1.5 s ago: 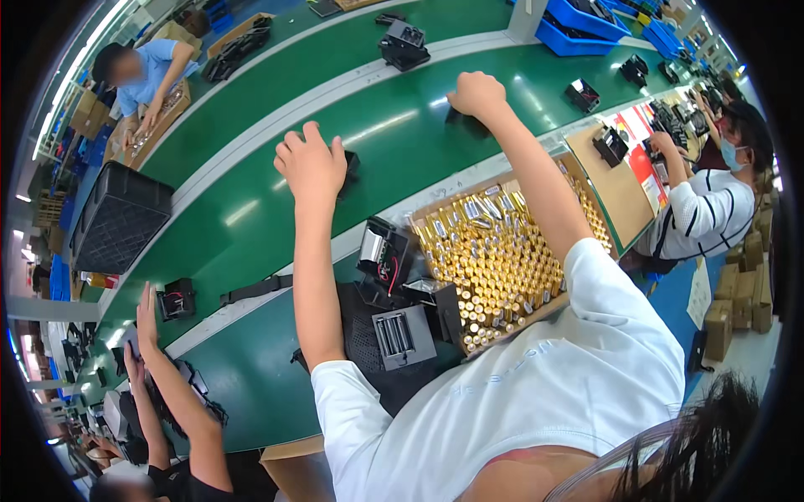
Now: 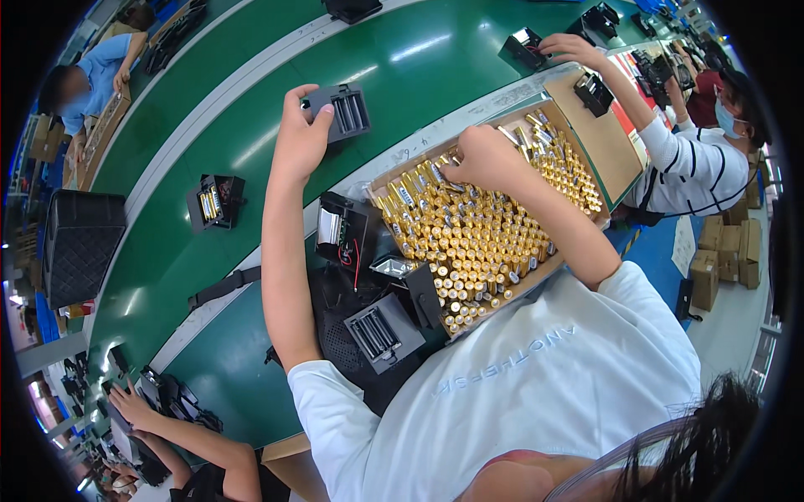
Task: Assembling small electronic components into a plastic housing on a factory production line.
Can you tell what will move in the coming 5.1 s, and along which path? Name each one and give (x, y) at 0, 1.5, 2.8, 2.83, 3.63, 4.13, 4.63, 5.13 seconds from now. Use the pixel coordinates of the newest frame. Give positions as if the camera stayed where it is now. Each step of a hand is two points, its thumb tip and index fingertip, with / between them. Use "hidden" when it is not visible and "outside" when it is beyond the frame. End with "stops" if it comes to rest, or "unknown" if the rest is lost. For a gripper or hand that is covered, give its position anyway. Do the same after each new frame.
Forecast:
black plastic lamp housing: (337, 113) (285, 137) (118, 355) stops
black plastic lamp housing: (387, 326) (387, 326) (387, 326) (387, 326) (310, 193) (295, 204) (268, 107) (299, 101)
black lamp housing with red wires: (344, 232) (344, 232) (328, 198) (324, 195) (362, 254) stops
handful of gold batteries: (448, 166) (306, 120) hidden hidden hidden hidden (113, 356) (113, 356)
left hand: (324, 113)/(317, 93) (307, 96)/(289, 91) (276, 121)/(269, 106) (281, 125)/(278, 110) (310, 188)/(316, 176) (295, 192)/(302, 179) (257, 101)/(255, 87) (291, 104)/(283, 91)
right hand: (451, 171)/(472, 166) (329, 109)/(318, 91) (336, 266)/(351, 245) (339, 258)/(353, 240) (357, 200)/(352, 179) (364, 233)/(357, 222) (441, 169)/(453, 166) (431, 173)/(446, 167)

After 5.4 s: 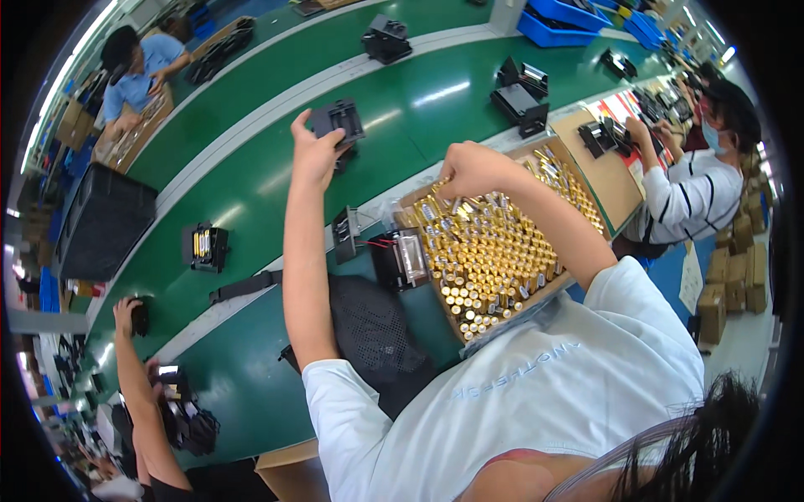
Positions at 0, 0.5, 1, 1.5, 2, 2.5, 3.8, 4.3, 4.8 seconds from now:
black plastic lamp housing: (338, 125) (343, 132) (312, 142) (304, 141) (304, 139) (266, 197) (157, 279) stops
black plastic lamp housing: (520, 108) (520, 108) (520, 108) (520, 108) (520, 108) (520, 108) (275, 116) (309, 129) (281, 137)
black plastic lamp housing: (524, 79) (524, 79) (524, 79) (524, 79) (524, 79) (452, 106) (394, 122) stops
handful of gold batteries: (441, 184) (330, 115) (295, 145) (292, 148) (301, 134) hidden hidden (144, 278) (144, 278)
handful of gold batteries: hidden hidden hidden hidden hidden hidden (493, 175) (370, 95) (287, 123)
left hand: (337, 129)/(319, 115) (329, 117)/(322, 113) (307, 122)/(291, 124) (317, 124)/(295, 121) (316, 136)/(283, 121) (282, 148)/(270, 136) (256, 130)/(240, 116) (304, 130)/(294, 113) (278, 128)/(271, 128)
right hand: (449, 199)/(454, 193) (358, 123)/(370, 132) (333, 141)/(324, 133) (316, 114)/(305, 105) (308, 121)/(329, 137) (407, 104)/(406, 94) (495, 188)/(506, 181) (379, 114)/(396, 120) (294, 133)/(303, 135)

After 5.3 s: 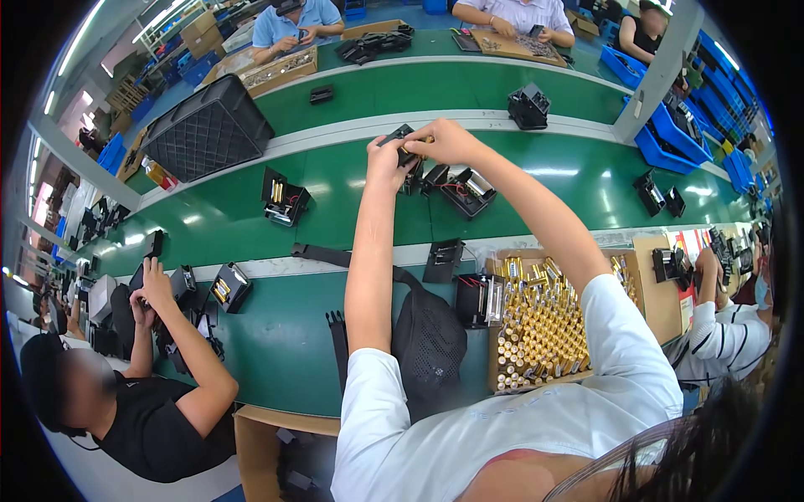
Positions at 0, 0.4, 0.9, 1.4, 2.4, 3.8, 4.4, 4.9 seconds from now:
black plastic lamp housing: (403, 151) (391, 151) (373, 146) (348, 175) (252, 195) stops
black plastic lamp housing: (461, 188) (461, 188) (461, 188) (441, 184) (483, 173) (493, 180) (458, 173) (461, 159)
handful of gold batteries: (415, 146) (398, 149) (370, 142) (330, 159) (241, 207) stops
handful of gold batteries: hidden hidden hidden hidden (570, 259) (551, 174) (482, 167) (473, 157)
left hand: (399, 140)/(384, 135) (398, 142)/(377, 134) (372, 150)/(350, 133) (368, 188)/(387, 150) (451, 168)/(444, 144) (463, 167)/(453, 154) (444, 150)/(428, 143) (453, 158)/(431, 136)
right hand: (413, 143)/(414, 142) (390, 130)/(411, 137) (373, 147)/(396, 159) (453, 200)/(460, 192) (546, 278)/(561, 275) (502, 186)/(515, 195) (460, 174)/(457, 159) (447, 132)/(452, 121)

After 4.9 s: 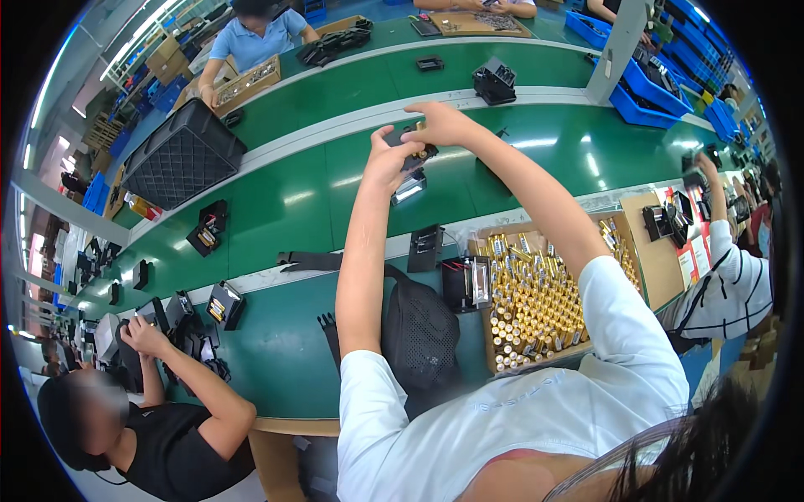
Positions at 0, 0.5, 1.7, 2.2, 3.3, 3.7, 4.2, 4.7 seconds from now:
black plastic lamp housing: (412, 151) (388, 156) (201, 252) stops
black plastic lamp housing: (498, 169) (498, 169) (479, 174) (462, 177) (443, 177) (442, 179) (438, 180) (440, 173)
handful of gold batteries: (421, 147) (400, 148) (318, 197) stops
handful of gold batteries: hidden hidden hidden (526, 235) (548, 227) (553, 229) (523, 238) (498, 198)
left hand: (415, 148)/(391, 131) (393, 155)/(374, 132) (438, 181)/(427, 146) (423, 163)/(419, 151) (418, 159)/(414, 150) (422, 162)/(417, 153) (422, 164)/(419, 153) (431, 157)/(422, 146)
right hand: (405, 125)/(409, 113) (393, 147)/(415, 165) (522, 255)/(531, 256) (538, 238)/(541, 232) (554, 236)/(558, 233) (556, 237)/(566, 235) (520, 248)/(535, 249) (490, 216)/(508, 218)

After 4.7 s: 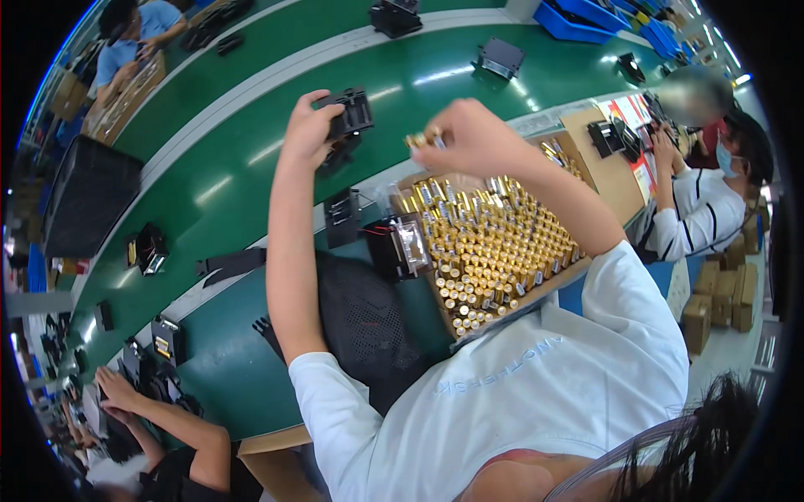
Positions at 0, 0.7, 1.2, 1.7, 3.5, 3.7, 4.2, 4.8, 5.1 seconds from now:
black plastic lamp housing: (345, 122) (342, 113) (332, 109) (325, 108) (162, 242) stops
black plastic lamp housing: (500, 58) (500, 58) (500, 58) (500, 58) (464, 81) (490, 78) (396, 104) (399, 94) (400, 90)
handful of gold batteries: (423, 138) (356, 102) (336, 98) (321, 99) (156, 247) stops
left hand: (337, 105)/(327, 94) (320, 99)/(301, 98) (319, 102)/(290, 98) (321, 106)/(289, 91) (354, 102)/(355, 96) (360, 84)/(370, 73) (301, 103)/(308, 101) (309, 106)/(302, 108) (322, 103)/(317, 103)
right hand: (417, 160)/(440, 158) (344, 112)/(344, 105) (327, 87)/(328, 85) (305, 91)/(338, 98) (693, 347)/(683, 362) (699, 358)/(685, 373) (704, 330)/(697, 364) (547, 158)/(553, 153) (545, 168)/(551, 159)

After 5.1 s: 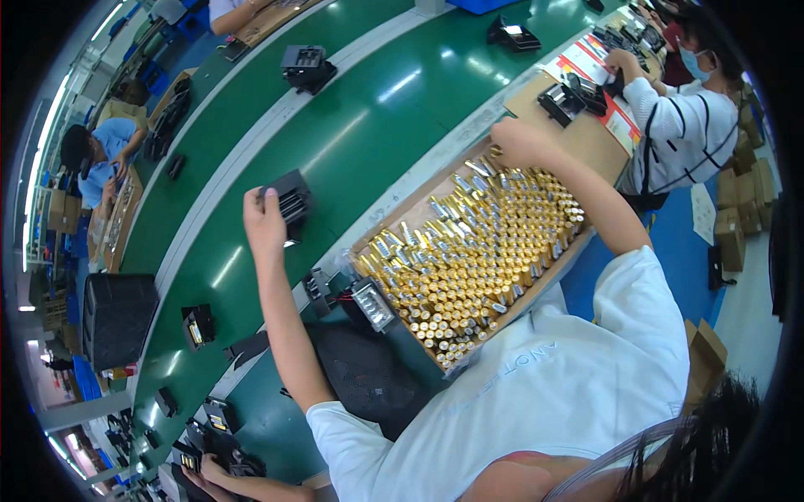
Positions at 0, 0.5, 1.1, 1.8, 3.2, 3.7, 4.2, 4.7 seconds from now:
black plastic lamp housing: (288, 203) (272, 224) (282, 221) (258, 246) (263, 233) (232, 277) (225, 299) (225, 299)
black plastic lamp housing: (513, 34) (513, 34) (513, 34) (513, 34) (513, 34) (406, 99) (309, 206) (298, 210)
handful of gold batteries: (495, 151) (481, 162) (251, 229) (226, 272) (259, 235) (237, 268) (216, 304) (216, 304)
left hand: (270, 190)/(269, 189) (279, 189)/(276, 190) (299, 187)/(294, 172) (282, 183)/(271, 180) (287, 201)/(263, 184) (258, 208)/(237, 190) (316, 201)/(305, 180) (299, 193)/(291, 183)
right hand: (506, 163)/(511, 150) (503, 155)/(509, 142) (302, 169)/(322, 169) (309, 191)/(293, 191) (313, 153)/(342, 160) (389, 82)/(399, 80) (363, 167)/(370, 163) (493, 176)/(502, 172)

